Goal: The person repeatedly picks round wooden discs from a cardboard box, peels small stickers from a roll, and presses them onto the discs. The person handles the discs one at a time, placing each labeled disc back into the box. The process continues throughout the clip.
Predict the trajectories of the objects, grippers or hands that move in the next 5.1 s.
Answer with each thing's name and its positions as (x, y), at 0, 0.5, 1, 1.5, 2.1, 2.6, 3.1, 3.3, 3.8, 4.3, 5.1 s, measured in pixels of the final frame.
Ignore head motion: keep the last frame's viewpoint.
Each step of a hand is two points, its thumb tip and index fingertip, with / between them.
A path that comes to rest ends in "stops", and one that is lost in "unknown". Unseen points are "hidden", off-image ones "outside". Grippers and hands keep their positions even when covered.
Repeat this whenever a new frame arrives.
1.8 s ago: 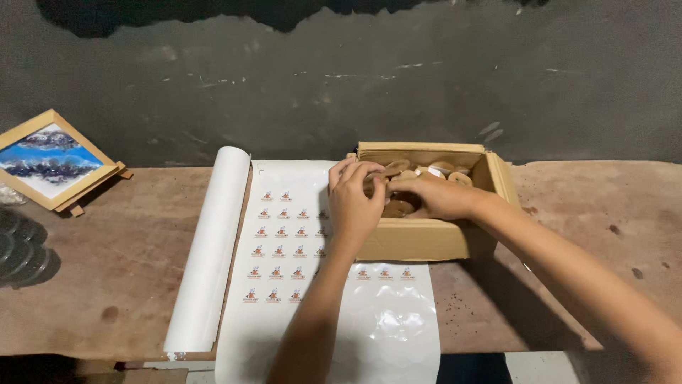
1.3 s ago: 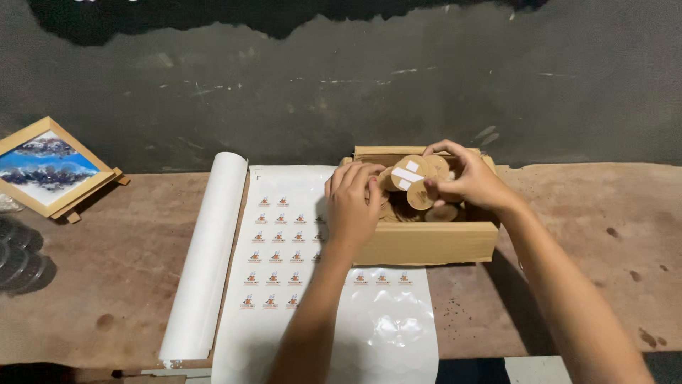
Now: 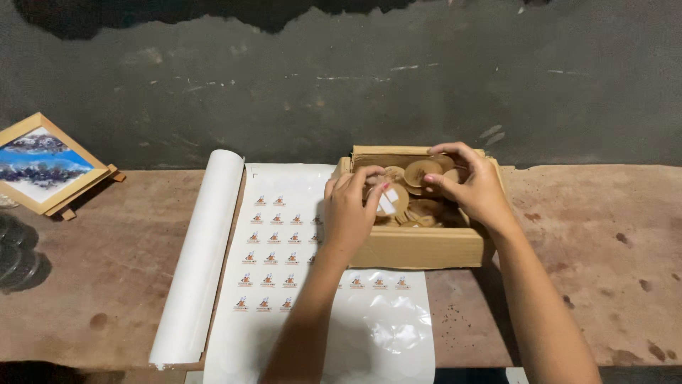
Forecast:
tan wooden disc: hidden hidden hidden hidden (420, 170) (383, 186) (380, 188) (378, 190) (370, 186) (389, 193) (327, 173)
bunch of wooden discs with white strips: (390, 199) (385, 217) stops
bunch of pale wooden discs: (424, 174) (418, 186) (455, 167) (444, 208) (472, 215) stops
left hand: (384, 186)/(382, 174) (391, 193)/(390, 175) (364, 184)/(369, 166) (368, 185)/(371, 169) (374, 185)/(377, 173) (387, 191)/(377, 174) (385, 191)/(378, 177) (383, 190)/(374, 184) (372, 184)/(369, 180) (393, 195)/(388, 176) (329, 169)/(319, 149)
right hand: (426, 182)/(432, 153) (418, 186)/(419, 166) (458, 165)/(461, 144) (451, 195)/(441, 192) (427, 168)/(428, 165) (477, 181)/(479, 165) (554, 341)/(580, 324) (544, 259)/(584, 270) (548, 319)/(574, 327) (533, 271)/(560, 293) (311, 304)/(306, 300)

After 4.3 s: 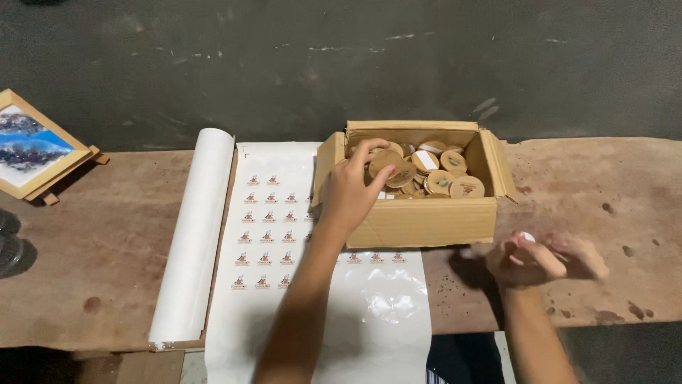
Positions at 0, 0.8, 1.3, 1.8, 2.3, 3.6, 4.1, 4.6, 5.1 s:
tan wooden disc: (386, 166) (322, 148) (303, 161) (324, 170) (344, 170) stops
left hand: (390, 168)/(385, 149) (323, 144)/(313, 124) (308, 164)/(297, 143) (335, 186)/(321, 144) (331, 180)/(327, 153) (335, 178)/(327, 159) stops
right hand: (526, 240)/(552, 259) (311, 278)/(306, 275) (310, 277)/(302, 277) (304, 278)/(303, 275) (305, 275)/(305, 271) (313, 275)/(303, 276) stops

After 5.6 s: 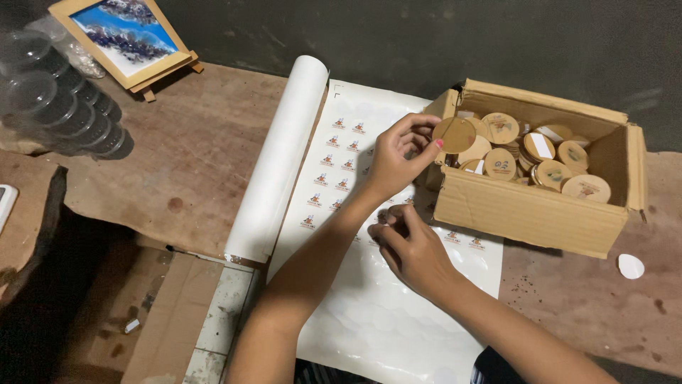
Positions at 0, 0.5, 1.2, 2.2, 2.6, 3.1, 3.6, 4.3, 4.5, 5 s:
tan wooden disc: (454, 134) (455, 135) (452, 135) (453, 136) (451, 136) (451, 135) (450, 135) (450, 133) (448, 132) (434, 117)
small clear logo sticker: hidden hidden hidden hidden hidden hidden hidden hidden (372, 221) (425, 235)
left hand: (440, 143)/(438, 120) (440, 143)/(439, 120) (437, 142)/(436, 120) (437, 144)/(437, 121) (438, 142)/(437, 120) (438, 142)/(437, 120) (437, 141)/(434, 119) (436, 140)/(434, 118) (434, 138)/(432, 116) (426, 130)/(426, 127)
right hand: (383, 239)/(376, 235) (379, 241)/(375, 235) (377, 251)/(378, 249) (385, 248)/(380, 245) (379, 256)/(370, 247) (379, 255)/(370, 248) (378, 253)/(380, 253) (374, 247)/(376, 249) (378, 242)/(381, 239) (428, 234)/(425, 236)

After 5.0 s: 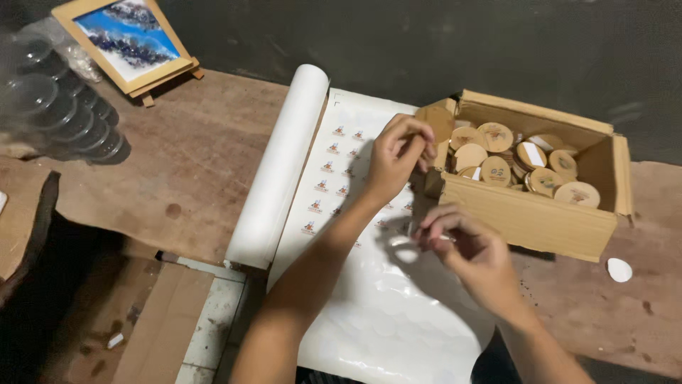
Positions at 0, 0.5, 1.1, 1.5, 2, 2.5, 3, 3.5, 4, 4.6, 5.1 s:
tan wooden disc: (434, 124) (441, 121) (442, 122) (446, 122) (448, 124) (465, 139) (474, 152) (484, 155) (484, 156) stops
small clear logo sticker: (428, 237) (469, 163) (483, 164) (481, 161) (483, 161) (513, 163) (495, 161) stops
left hand: (426, 137)/(426, 133) (460, 163)/(453, 134) (467, 166)/(458, 133) (469, 170)/(462, 129) (470, 171)/(462, 131) (457, 159)/(466, 144) (457, 167)/(459, 129) (466, 170)/(481, 143) (467, 170)/(481, 144) (470, 173)/(480, 146) (467, 172)/(474, 140)
right hand: (431, 236)/(428, 238) (472, 163)/(471, 163) (496, 157)/(499, 161) (489, 159)/(492, 160) (491, 157)/(494, 162) (531, 156)/(526, 162) (509, 156)/(513, 163) (502, 156)/(507, 162) (500, 156)/(506, 163) stops

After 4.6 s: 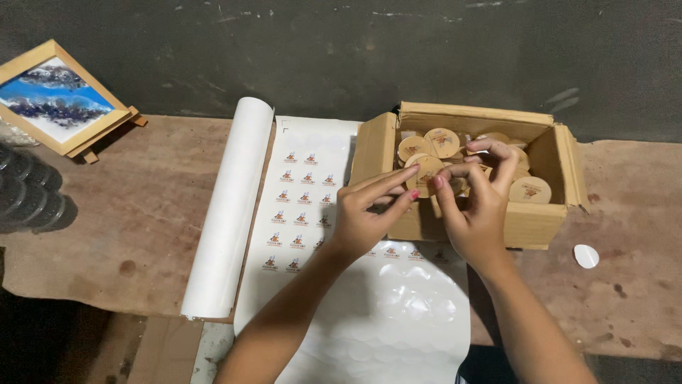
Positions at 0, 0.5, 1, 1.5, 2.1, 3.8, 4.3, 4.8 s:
tan wooden disc: (424, 175) (426, 178) (426, 175) (425, 178) (425, 179) (493, 175) stops
small clear logo sticker: (426, 177) (428, 179) (430, 176) (427, 180) (426, 181) hidden (490, 174) (490, 174)
left hand: (412, 194)/(415, 166) (410, 193)/(409, 161) (409, 191)/(410, 160) (408, 190)/(411, 160) (408, 191)/(410, 165) (407, 198)/(423, 193) outside/(535, 350) (516, 352)/(491, 287)
right hand: (437, 173)/(447, 180) (433, 173)/(447, 182) (445, 171)/(452, 180) (436, 175)/(445, 181) (432, 177)/(443, 184) (555, 138)/(565, 114) unknown

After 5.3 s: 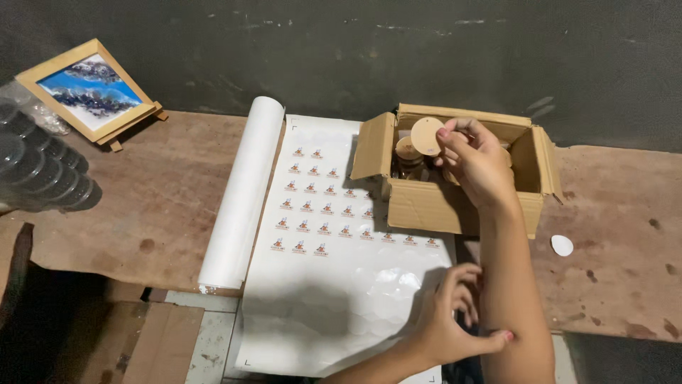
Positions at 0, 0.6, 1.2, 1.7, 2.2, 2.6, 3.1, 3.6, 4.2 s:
pale wooden disc with a hole: (428, 135) (489, 130) (415, 179) (294, 191) (300, 199) (305, 201) stops
left hand: (505, 336)/(480, 276) (510, 354)/(491, 340) (384, 257)/(375, 249) (295, 205)/(279, 186) (297, 208)/(286, 195) stops
right hand: (441, 131)/(446, 130) (502, 129)/(512, 128) (430, 180)/(439, 174) (329, 218)/(322, 215) (322, 236)/(315, 236) (316, 236)/(321, 241) (316, 230)/(321, 236) (321, 232)/(323, 238) (323, 233)/(323, 239)

